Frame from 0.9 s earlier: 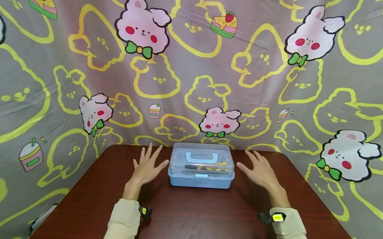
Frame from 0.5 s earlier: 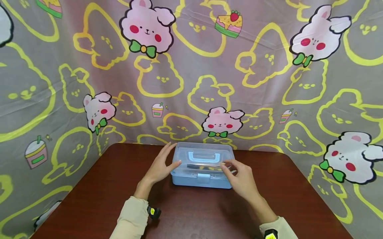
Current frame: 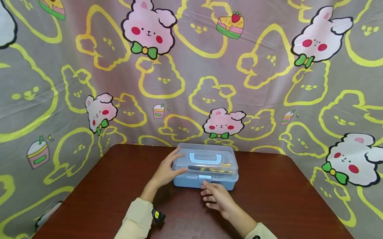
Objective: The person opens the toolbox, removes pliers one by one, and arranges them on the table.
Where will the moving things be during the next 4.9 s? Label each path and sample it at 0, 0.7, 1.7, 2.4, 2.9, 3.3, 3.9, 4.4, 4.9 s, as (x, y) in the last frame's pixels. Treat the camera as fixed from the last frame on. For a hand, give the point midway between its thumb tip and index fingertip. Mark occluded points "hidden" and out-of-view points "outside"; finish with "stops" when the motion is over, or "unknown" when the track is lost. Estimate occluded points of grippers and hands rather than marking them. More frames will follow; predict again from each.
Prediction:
left hand: (186, 162) (186, 163) (186, 163) (180, 159) (176, 168) (178, 170) (176, 168) (174, 162) (174, 158)
right hand: (201, 185) (204, 181) (204, 185) (209, 192) (237, 177) (233, 176) (234, 174) (237, 168) (236, 162)

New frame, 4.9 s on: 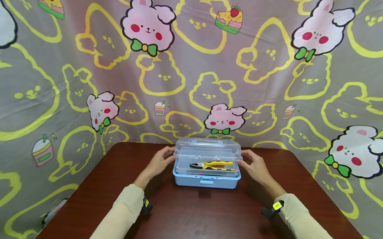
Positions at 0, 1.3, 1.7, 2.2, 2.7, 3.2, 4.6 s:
left hand: (176, 155) (177, 137) (178, 136) (177, 138) (178, 140) (180, 141) (177, 149)
right hand: (238, 157) (238, 140) (234, 135) (233, 137) (231, 141) (231, 144) (239, 146)

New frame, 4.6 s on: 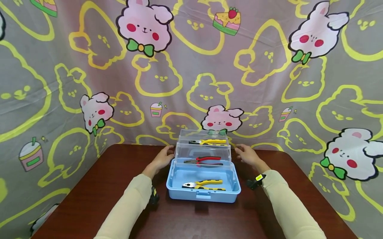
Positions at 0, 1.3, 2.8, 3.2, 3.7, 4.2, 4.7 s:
yellow and black pliers: (208, 142) (207, 142) (215, 134) (228, 137) (241, 142) (258, 151) (259, 160)
left hand: (174, 151) (181, 174) stops
right hand: (236, 148) (212, 142) (220, 139) (233, 141) (246, 147) (261, 157) (263, 165)

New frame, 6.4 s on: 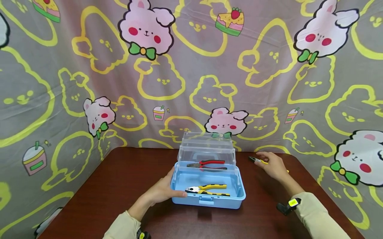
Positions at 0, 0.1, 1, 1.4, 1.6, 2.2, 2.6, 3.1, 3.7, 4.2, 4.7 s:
red and black long-nose pliers: (206, 165) (206, 165) (206, 165) (206, 165) (207, 165) (205, 164) (205, 164) (208, 162) (213, 157) (224, 157) (244, 160)
right hand: (256, 158) (254, 157) (227, 157) (221, 159) (218, 161) (214, 164) (214, 164) (216, 162) (221, 159) (234, 158) (254, 163)

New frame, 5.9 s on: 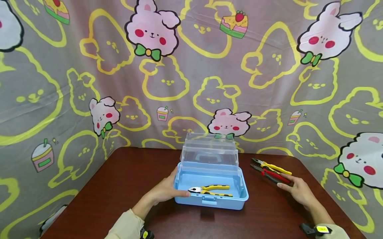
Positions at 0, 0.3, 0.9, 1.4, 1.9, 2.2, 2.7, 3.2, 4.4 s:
right hand: (278, 179) (278, 181) (278, 182) (274, 175) (264, 171) (257, 171) (245, 173) (225, 176) (207, 188)

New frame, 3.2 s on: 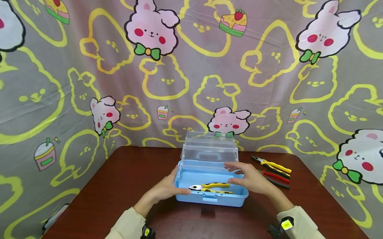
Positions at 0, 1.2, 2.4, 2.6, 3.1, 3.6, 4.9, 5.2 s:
yellow and black pliers with shiny jaws: (210, 188) (210, 188) (210, 187) (209, 186) (211, 184) (219, 180) (269, 180) (270, 183)
right hand: (225, 173) (208, 186) (210, 189) (211, 188) (213, 187) (223, 183) (271, 184) (274, 188)

